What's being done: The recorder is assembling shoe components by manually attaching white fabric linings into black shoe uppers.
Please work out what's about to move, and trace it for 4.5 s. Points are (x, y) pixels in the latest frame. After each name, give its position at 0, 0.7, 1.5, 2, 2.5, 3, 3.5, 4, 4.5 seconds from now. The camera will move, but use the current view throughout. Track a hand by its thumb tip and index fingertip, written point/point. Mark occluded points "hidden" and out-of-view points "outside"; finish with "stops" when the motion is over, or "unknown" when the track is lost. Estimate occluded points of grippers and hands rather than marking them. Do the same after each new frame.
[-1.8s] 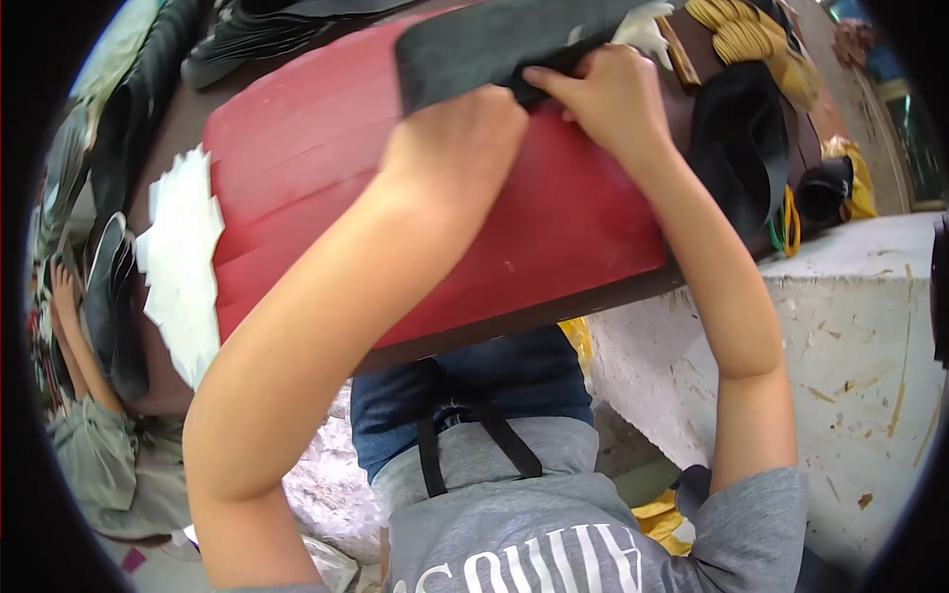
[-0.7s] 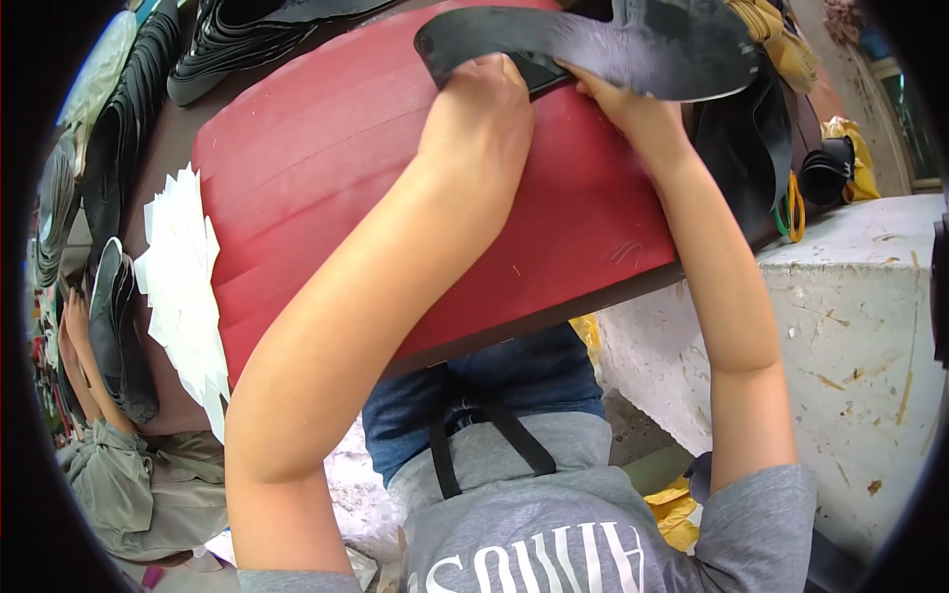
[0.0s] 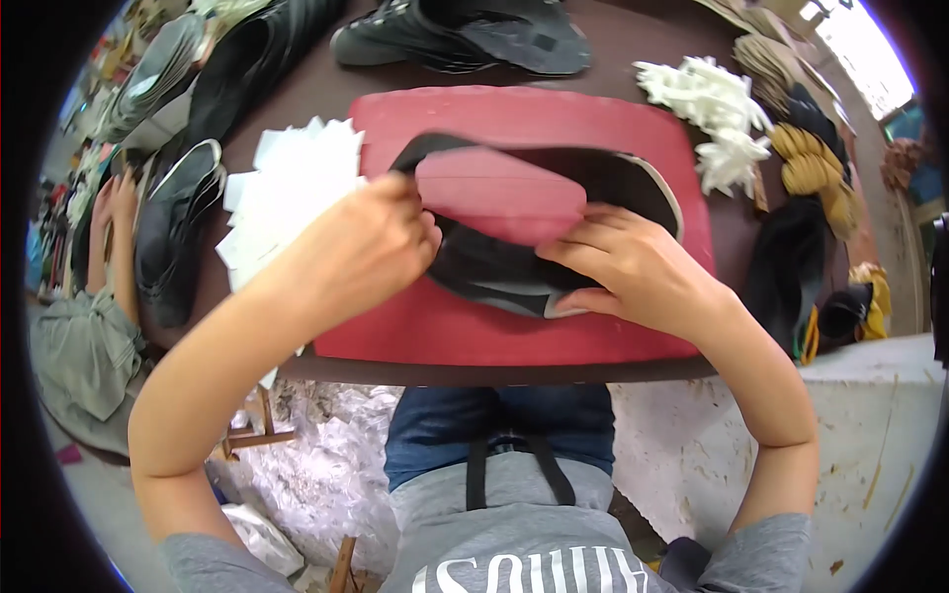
black shoe upper: (534, 259) (447, 218) (450, 180) (476, 201) (460, 202) (455, 179) (474, 184) (475, 200) (473, 182)
left hand: (424, 252)/(422, 232) (408, 264)/(398, 212) (458, 320)/(463, 292) (410, 287)/(416, 252) (417, 302)/(414, 257) (405, 292)/(406, 258) (415, 294)/(404, 232) (430, 268)/(434, 203) (469, 261)/(462, 211)
right hand: (575, 280)/(566, 250) (511, 265)/(483, 230) (499, 230)/(478, 194) (514, 245)/(483, 210) (490, 229)/(463, 195) (463, 206)/(438, 177) (532, 212)/(509, 187) (513, 259)/(484, 224) (540, 226)/(519, 204)

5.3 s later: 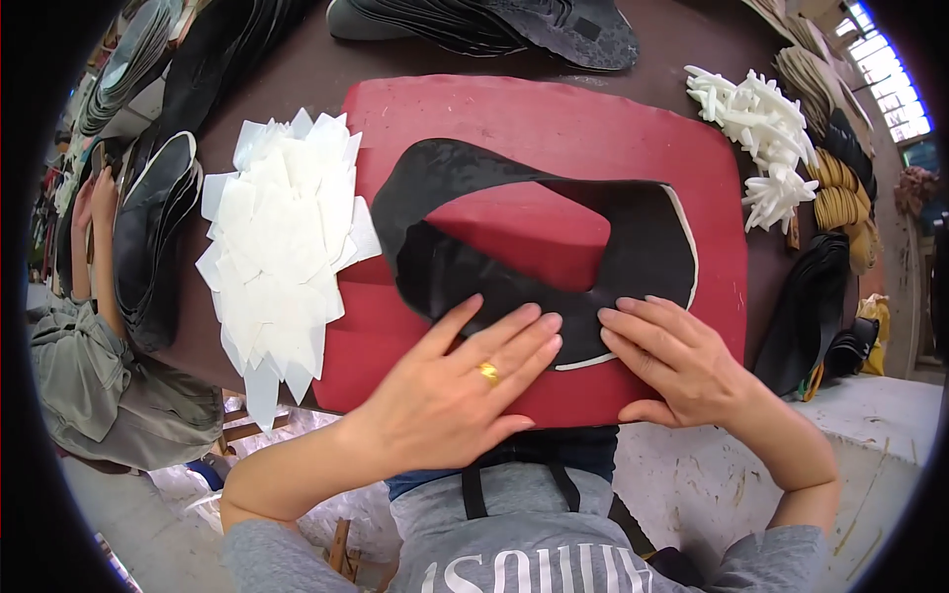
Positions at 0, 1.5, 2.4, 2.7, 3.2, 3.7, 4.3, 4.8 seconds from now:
black shoe upper: (541, 282) (719, 287) (865, 187) (617, 162) (497, 134) (515, 120) (556, 142) (444, 88)
left hand: (510, 405)/(531, 339) (746, 239)/(762, 186) (523, 435)/(544, 233) (495, 453)/(514, 410) (437, 380)/(442, 352) (449, 359)/(451, 336) (514, 353)/(511, 345) (554, 383)/(561, 371)
right hand: (626, 383)/(615, 340) (712, 165)/(702, 153) (674, 509)/(687, 510) (651, 419)/(641, 394) (566, 365)/(540, 332) (564, 357)/(536, 323) (584, 361)/(564, 342) (688, 373)/(708, 344)

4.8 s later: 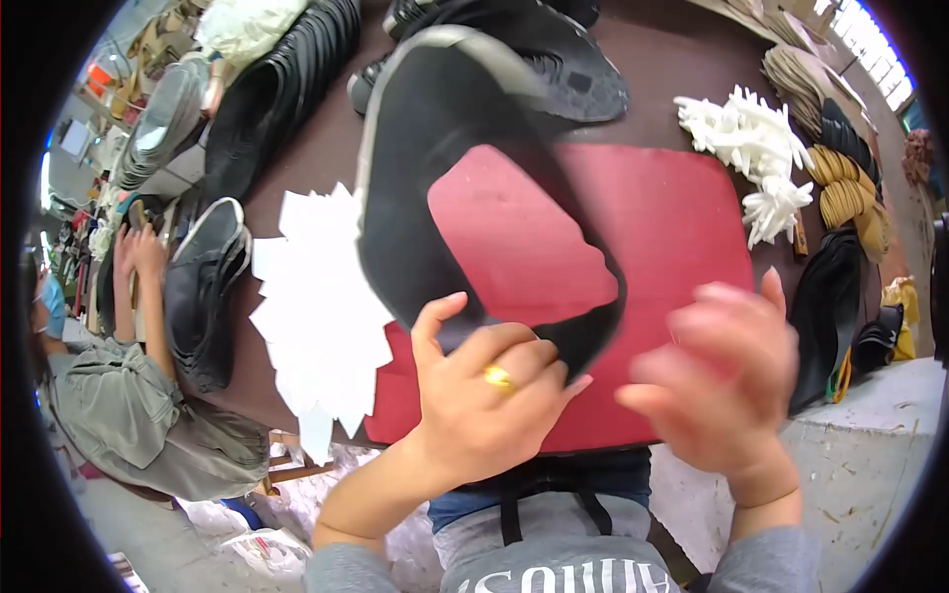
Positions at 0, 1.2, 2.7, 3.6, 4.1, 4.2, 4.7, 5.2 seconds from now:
black shoe upper: (467, 200) (428, 504) (405, 498) (348, 454) (368, 471) (377, 488) (369, 563) (343, 546)
left hand: (547, 386)/(552, 378) (347, 547)/(371, 558) (343, 517)/(358, 536) (324, 521)/(340, 510) (408, 542)/(362, 474) (421, 554)/(373, 481) outside/(374, 507) (371, 586)/(353, 495)
right hand: (624, 368)/(632, 347) outside (424, 592)/(418, 573) (422, 564)/(421, 564) (466, 568)/(485, 564) (470, 572)/(491, 567) outside outside

